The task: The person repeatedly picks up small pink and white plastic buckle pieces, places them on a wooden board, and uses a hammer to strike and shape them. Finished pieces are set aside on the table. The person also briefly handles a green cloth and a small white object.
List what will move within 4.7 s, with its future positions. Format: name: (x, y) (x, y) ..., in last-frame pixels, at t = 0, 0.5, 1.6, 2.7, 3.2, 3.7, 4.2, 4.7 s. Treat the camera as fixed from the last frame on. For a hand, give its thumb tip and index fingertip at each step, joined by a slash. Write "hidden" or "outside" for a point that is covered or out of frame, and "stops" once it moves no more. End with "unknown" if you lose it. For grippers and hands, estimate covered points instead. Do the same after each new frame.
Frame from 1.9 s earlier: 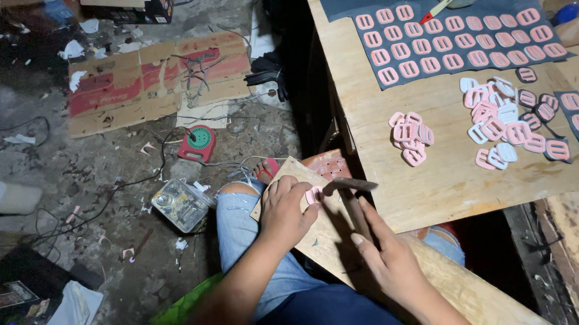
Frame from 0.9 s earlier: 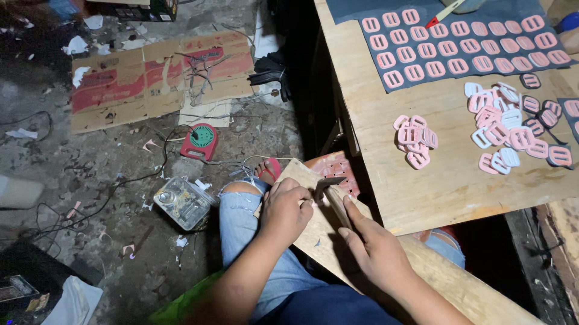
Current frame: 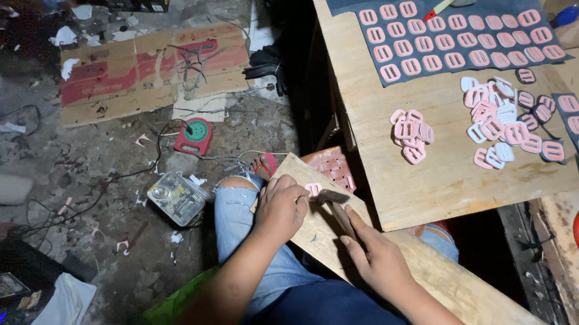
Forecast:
hammer with wooden handle: (342, 217) (342, 205) (336, 197) (346, 212) (341, 240) (348, 252) stops
pink buckle with white back: (313, 190) (311, 190) (316, 189) (306, 186) (322, 202) (421, 173) (427, 135) (427, 135)
left hand: (303, 199)/(304, 197) (306, 208)/(308, 194) (312, 223)/(314, 200) (298, 189)/(297, 183) (312, 200)/(316, 193) outside/(434, 305) outside/(426, 324) (380, 299)/(383, 290)
right hand: (347, 240)/(354, 207) (342, 226)/(350, 197) (333, 218)/(340, 191) (343, 236)/(348, 203) (347, 258)/(347, 234) (422, 178)/(416, 177) (460, 131)/(473, 120) (482, 130)/(485, 121)

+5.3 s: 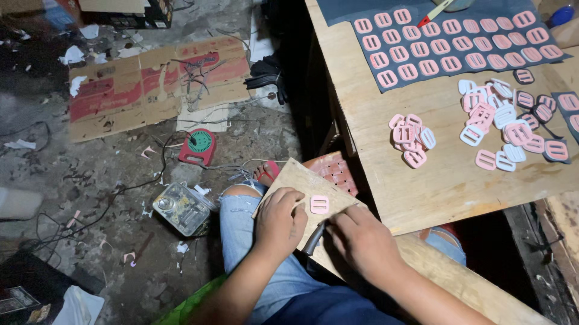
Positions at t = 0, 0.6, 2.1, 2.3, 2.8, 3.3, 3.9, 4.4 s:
hammer with wooden handle: (333, 237) (349, 211) (320, 188) (343, 196) (334, 207) (331, 206) (339, 247) (353, 260)
pink slotted buckle: (319, 204) (311, 190) hidden (309, 188) (307, 188) (307, 187) (312, 197) (401, 134)
left hand: (302, 207)/(301, 197) (309, 202)/(309, 189) (306, 203)/(308, 198) (307, 200)/(306, 197) (304, 212)/(295, 177) (301, 205)/(292, 173) (301, 204)/(300, 177) (304, 206)/(297, 176)
right hand: (330, 236)/(332, 223) (347, 237)/(358, 204) (325, 212)/(328, 179) (338, 215)/(348, 181) (332, 228)/(337, 196) (332, 230)/(339, 198) (331, 220)/(333, 197) (412, 135)/(413, 131)

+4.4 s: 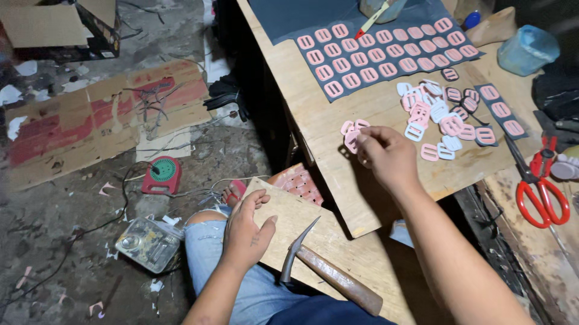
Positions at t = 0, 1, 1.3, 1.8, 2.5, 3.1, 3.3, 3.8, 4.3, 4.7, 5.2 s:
hammer with wooden handle: (327, 273) (327, 273) (315, 261) (322, 224) (293, 212) (312, 251) (323, 269) stops
pink buckle with white back: (414, 132) (295, 215) (275, 206) (275, 207) (272, 208) (281, 214) (285, 221) hidden hidden hidden hidden
pink slotted buckle: (430, 152) (430, 152) (430, 152) (430, 152) (430, 152) (430, 152) (430, 152) (408, 152) (388, 152) (372, 138) (372, 138)
left hand: (273, 220)/(262, 191) (291, 215)/(293, 205) (272, 211)/(269, 197) (274, 218)/(269, 202) (274, 220)/(267, 201) (272, 213)/(271, 208) (274, 220)/(276, 215) (276, 221)/(273, 208) stops
right hand: (363, 138)/(363, 134) (318, 238)/(311, 220) (321, 277)/(329, 254) (316, 239)/(321, 214) (296, 230)/(295, 202) (308, 253)/(309, 233) (290, 219)/(293, 202) (416, 140)/(425, 132) (399, 149)/(395, 146) (446, 142)/(455, 141) (459, 155)/(457, 158)

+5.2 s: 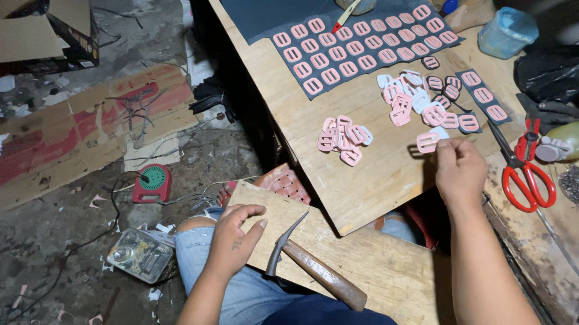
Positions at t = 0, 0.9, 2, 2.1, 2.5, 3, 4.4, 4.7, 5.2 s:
hammer with wooden handle: (313, 268) (299, 248) (282, 210) (288, 210) (290, 215) (279, 202) (309, 265) (301, 254) (315, 275)
pink buckle with white back: (428, 142) (257, 215) (252, 209) (257, 209) (257, 206) (257, 208) (258, 211) (264, 221) (336, 134)
left hand: (262, 223)/(260, 211) (255, 229)/(257, 205) (252, 218)/(251, 216) (251, 218)/(251, 215) (252, 218)/(252, 215) (253, 218)/(252, 215) (257, 220)/(254, 196) (258, 220)/(258, 215) (260, 225)/(258, 211)
right hand: (443, 143)/(440, 147) (293, 240)/(309, 224) (280, 229)/(296, 224) (284, 230)/(299, 223) (291, 232)/(309, 225) (279, 217)/(295, 211) (304, 280)/(319, 273) (279, 242)/(291, 226) (351, 129)/(352, 134)

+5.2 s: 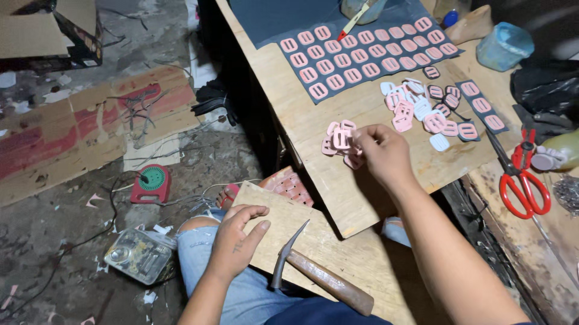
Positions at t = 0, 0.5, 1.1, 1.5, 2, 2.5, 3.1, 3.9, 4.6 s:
hammer with wooden handle: (319, 277) (319, 277) (319, 277) (319, 277) (319, 277) (297, 262) (299, 227) (278, 192) (274, 204)
pink slotted buckle: (402, 123) (358, 162) (302, 212) (288, 237) (270, 253) (264, 218) (260, 207) (260, 205) hidden
left hand: (266, 225)/(264, 212) (269, 225)/(264, 211) (291, 224)/(291, 207) (288, 239)/(292, 230) (263, 253)/(266, 242) (261, 221)/(258, 214) (261, 217)/(251, 192) (259, 219)/(256, 211) (249, 220)/(243, 199)
right hand: (357, 133)/(358, 138) (395, 126)/(404, 116) (313, 216)/(306, 208) (298, 239)/(292, 227) (290, 269)/(281, 258) (292, 255)/(302, 233) (300, 249)/(299, 223) (273, 206)/(272, 184) (269, 220)/(273, 207)

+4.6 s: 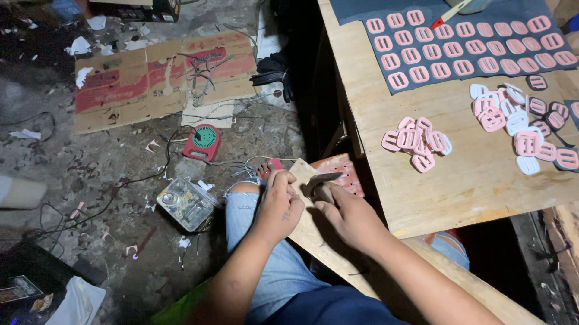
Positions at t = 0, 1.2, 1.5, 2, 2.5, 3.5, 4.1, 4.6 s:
hammer with wooden handle: (326, 190) (359, 268) (359, 268) (359, 268) (359, 268) (335, 195) (337, 182) (341, 185)
pink slotted buckle: hidden hidden hidden (497, 123) (339, 199) (314, 189) stops
left hand: (297, 200)/(296, 179) (307, 197)/(308, 185) (309, 199)/(308, 185) (310, 201)/(309, 186) (324, 204)/(324, 188) (310, 203)/(296, 172) (309, 195)/(306, 190) (306, 201)/(297, 188)
right hand: (319, 205)/(324, 193) (421, 148)/(428, 142) (483, 116)/(503, 112) (487, 132)/(490, 129) (350, 195)/(350, 190) (325, 208)/(336, 194) (332, 197)/(347, 186) (330, 204)/(342, 186)

